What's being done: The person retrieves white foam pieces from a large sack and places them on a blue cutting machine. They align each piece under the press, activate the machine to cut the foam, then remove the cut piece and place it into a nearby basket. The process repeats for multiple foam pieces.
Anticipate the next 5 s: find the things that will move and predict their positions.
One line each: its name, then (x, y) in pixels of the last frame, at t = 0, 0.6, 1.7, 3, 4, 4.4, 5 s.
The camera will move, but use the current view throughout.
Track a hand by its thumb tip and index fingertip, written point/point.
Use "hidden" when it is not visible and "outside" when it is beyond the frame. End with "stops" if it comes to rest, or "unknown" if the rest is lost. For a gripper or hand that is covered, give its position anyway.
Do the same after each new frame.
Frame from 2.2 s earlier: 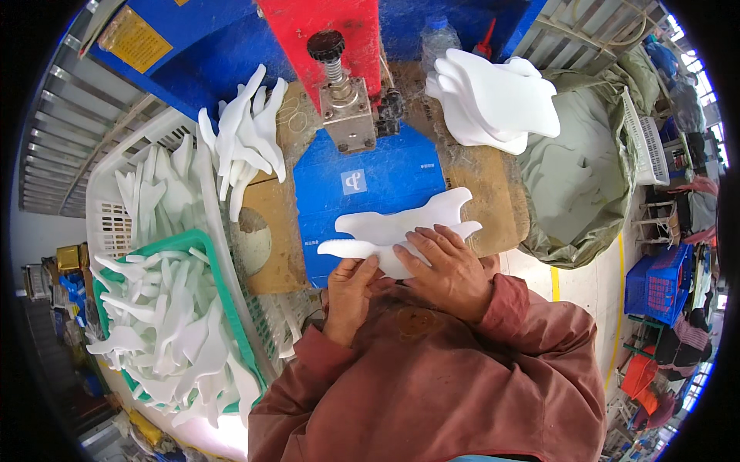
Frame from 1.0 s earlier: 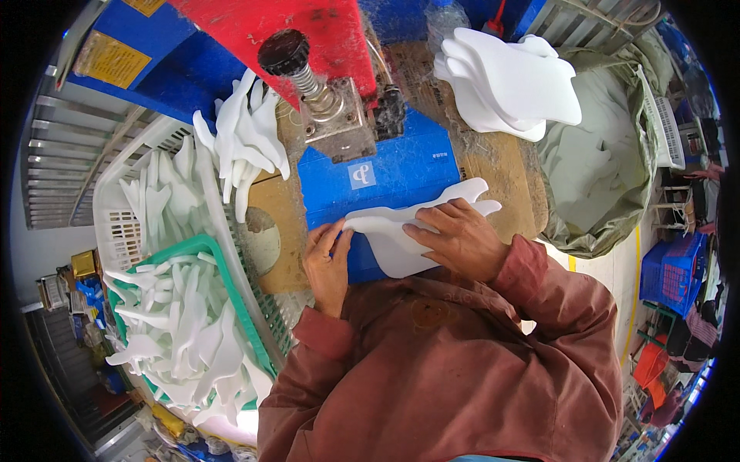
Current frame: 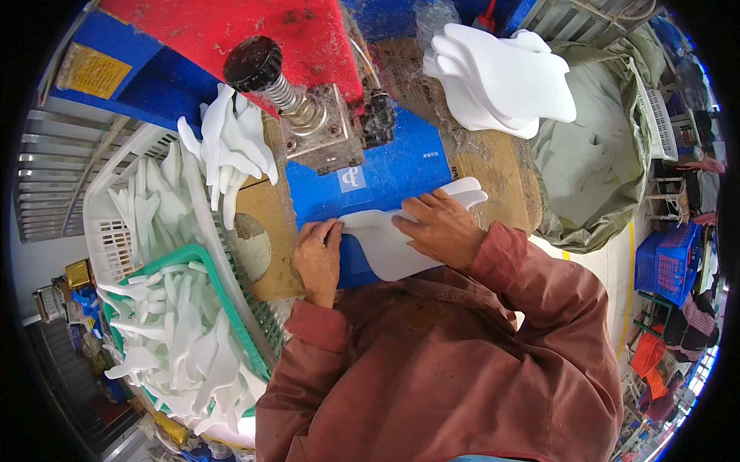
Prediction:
wide white foam panel: (399, 246) (398, 244) (425, 238) (435, 234) (434, 235) (432, 233) (436, 225)
narrow white foam strip: (399, 224) (397, 221) (416, 215) (423, 210) (424, 210) (413, 215) (426, 204)
left hand: (337, 227)/(333, 222) (335, 223)/(330, 217) (409, 229)/(403, 208) (433, 225)/(437, 207) (433, 224)/(437, 207) (435, 231)/(440, 211) (433, 217)/(429, 188)
right hand: (413, 236)/(401, 222) (412, 231)/(405, 222) (454, 204)/(449, 196) (475, 201)/(472, 189) (475, 186)/(474, 180) (480, 188)/(479, 182) (468, 193)/(459, 179)

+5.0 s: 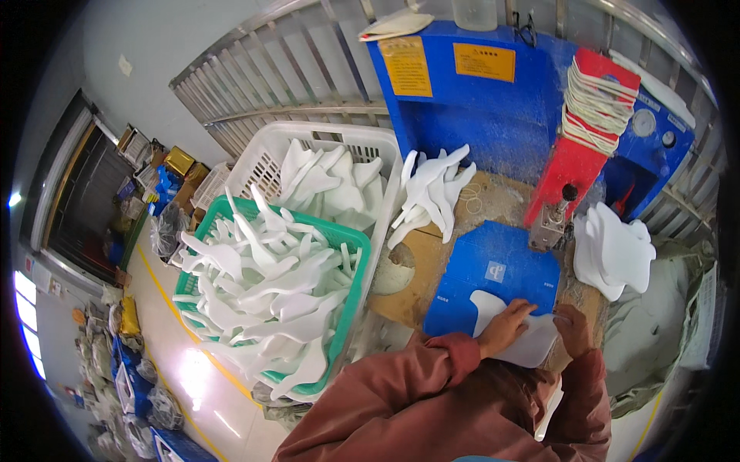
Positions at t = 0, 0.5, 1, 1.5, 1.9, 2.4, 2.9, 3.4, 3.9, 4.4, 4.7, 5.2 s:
wide white foam panel: (523, 337) (509, 329) (283, 125) hidden hidden hidden hidden hidden hidden hidden hidden hidden
narrow white foam strip: (526, 318) (511, 324) (288, 121) hidden hidden hidden hidden hidden hidden hidden hidden hidden
wide white foam panel: (622, 252) (622, 252) (622, 252) (621, 247) (620, 246) (625, 303) (485, 317) (453, 286) (474, 277) (505, 275) (522, 268) (512, 271)
left hand: (525, 329)/(535, 307) (486, 329)/(491, 320) (268, 168)/(263, 144) (311, 182)/(305, 155) (443, 273)/(450, 249) (544, 352)/(555, 314) (440, 324)/(444, 297) (398, 287)/(396, 260) (425, 276)/(424, 249) (467, 272)/(470, 248) (477, 261)/(483, 240) (466, 261)/(471, 238)
right hand: (556, 322)/(556, 311) (548, 342)/(549, 322) (536, 343)/(534, 323) (592, 278)/(611, 251) (610, 262)/(612, 253) (605, 360)/(615, 343) (537, 322)/(533, 314) (500, 281)/(493, 280) (524, 275)/(516, 261) (557, 274)/(551, 262) (572, 268)/(566, 256) (561, 268)/(555, 257)

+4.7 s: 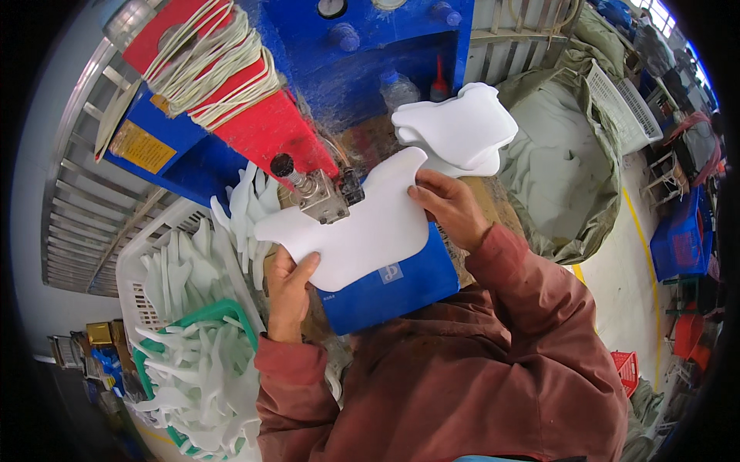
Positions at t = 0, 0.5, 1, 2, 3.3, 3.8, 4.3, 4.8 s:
wide white foam panel: (356, 233) (351, 241) (381, 241) (429, 242) (406, 266) (406, 261) (408, 278) (400, 273)
narrow white foam strip: (242, 202) (242, 202) (242, 202) (242, 202) (227, 193) (274, 226) (372, 280) (396, 296)
left hand: (314, 257)/(308, 232) (307, 264)/(299, 237) (335, 262)/(325, 233) (385, 258)/(376, 231) (219, 245)/(210, 235) (265, 296)/(259, 284) (324, 332)/(325, 316) (357, 308)/(357, 296)
right hand: (411, 190)/(401, 180) (401, 198)/(391, 189) (436, 203)/(425, 193) (486, 210)/(476, 201) (431, 297)/(419, 281) (430, 286)/(424, 277) (429, 319)/(417, 300) (427, 317)/(404, 296)

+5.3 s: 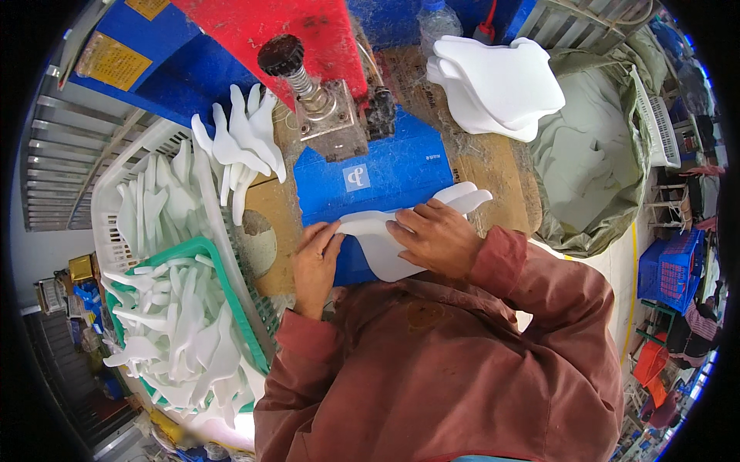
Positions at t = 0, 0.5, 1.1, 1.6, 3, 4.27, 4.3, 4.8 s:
wide white foam panel: (399, 245) (398, 244) (399, 243) (395, 238) (416, 239) (434, 230) stops
narrow white foam strip: (402, 225) (393, 220) (395, 218) (398, 216) (415, 216) (430, 206) (431, 206) (425, 205)
left hand: (338, 238)/(337, 224) (338, 229)/(336, 220) (341, 224)/(337, 220) (327, 225)/(325, 216) (380, 227)/(376, 213) (429, 222)/(432, 203) stops
right hand: (407, 254)/(393, 227) (400, 241)/(391, 220) (399, 235)/(395, 220) (394, 229)/(394, 221) (441, 201)/(441, 190) (467, 187)/(467, 181) stops

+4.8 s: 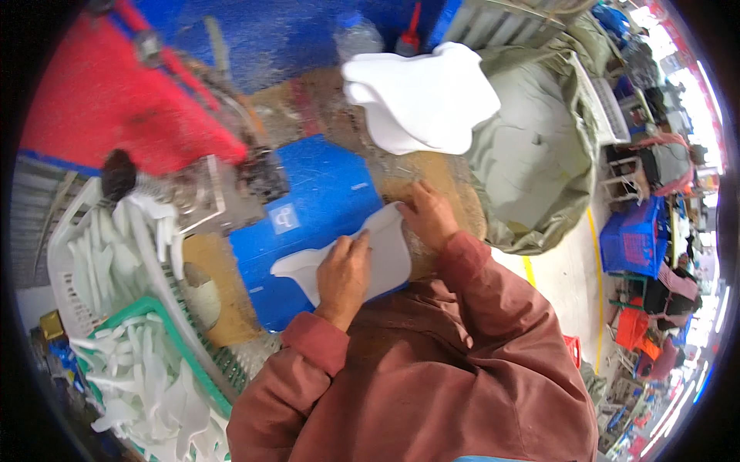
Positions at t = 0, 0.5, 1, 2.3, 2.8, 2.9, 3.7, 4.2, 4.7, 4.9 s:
wide white foam panel: (368, 261) (372, 258) (362, 289) (122, 244) stops
narrow white foam strip: (353, 243) (361, 237) (354, 264) hidden hidden hidden hidden hidden hidden hidden
wide white foam panel: (425, 92) (425, 92) (425, 92) (434, 87) (435, 80) (482, 30) (293, 288) (231, 299) (256, 268) (273, 244)
left hand: (364, 252)/(366, 234) (373, 245)/(366, 227) (359, 268)/(344, 232) (102, 255)/(85, 251) (168, 256)/(156, 230) (222, 267)/(210, 232) (267, 318)/(252, 286) (207, 331)/(187, 304) (221, 300)/(207, 269) (234, 279)/(226, 248)
right hand: (404, 205)/(402, 198) (411, 201)/(407, 188) (403, 248)/(387, 226) (436, 154)/(447, 111) (452, 104)/(451, 95) (504, 94)/(502, 80) (350, 254)/(342, 237) (278, 255)/(280, 254) (318, 219)/(302, 202) (340, 197)/(327, 179)

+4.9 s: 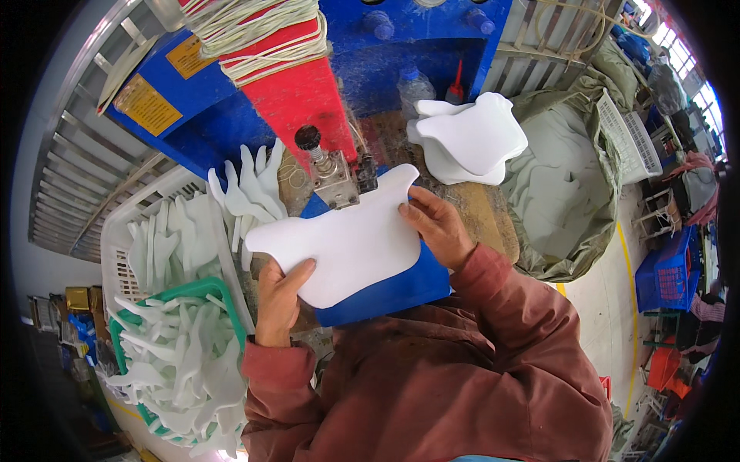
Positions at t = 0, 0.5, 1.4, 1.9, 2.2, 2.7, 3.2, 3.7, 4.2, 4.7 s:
wide white foam panel: (345, 243) (342, 220) (383, 234) (409, 241) (425, 241) (420, 254) (404, 274) (403, 274) stops
narrow white foam strip: (238, 200) (238, 200) (238, 200) (238, 200) (238, 200) (238, 200) (241, 201) (220, 185) (383, 327) (401, 311)
left hand: (310, 262)/(305, 240) (302, 238)/(298, 215) (338, 247)/(330, 225) (365, 249)/(359, 228) (380, 250)/(376, 228) (354, 265)/(352, 244) (275, 221)/(278, 227) (249, 239)/(247, 237) (323, 317)/(318, 310) (339, 305)/(336, 288)
right hand: (403, 207)/(393, 196) (401, 186)/(396, 172) (443, 203)/(432, 189) (468, 214)/(456, 199) (484, 215)/(471, 200) (473, 233)/(465, 219) (467, 260)/(464, 248) (446, 266)/(441, 253) (406, 324)/(385, 280) (421, 336)/(397, 298)

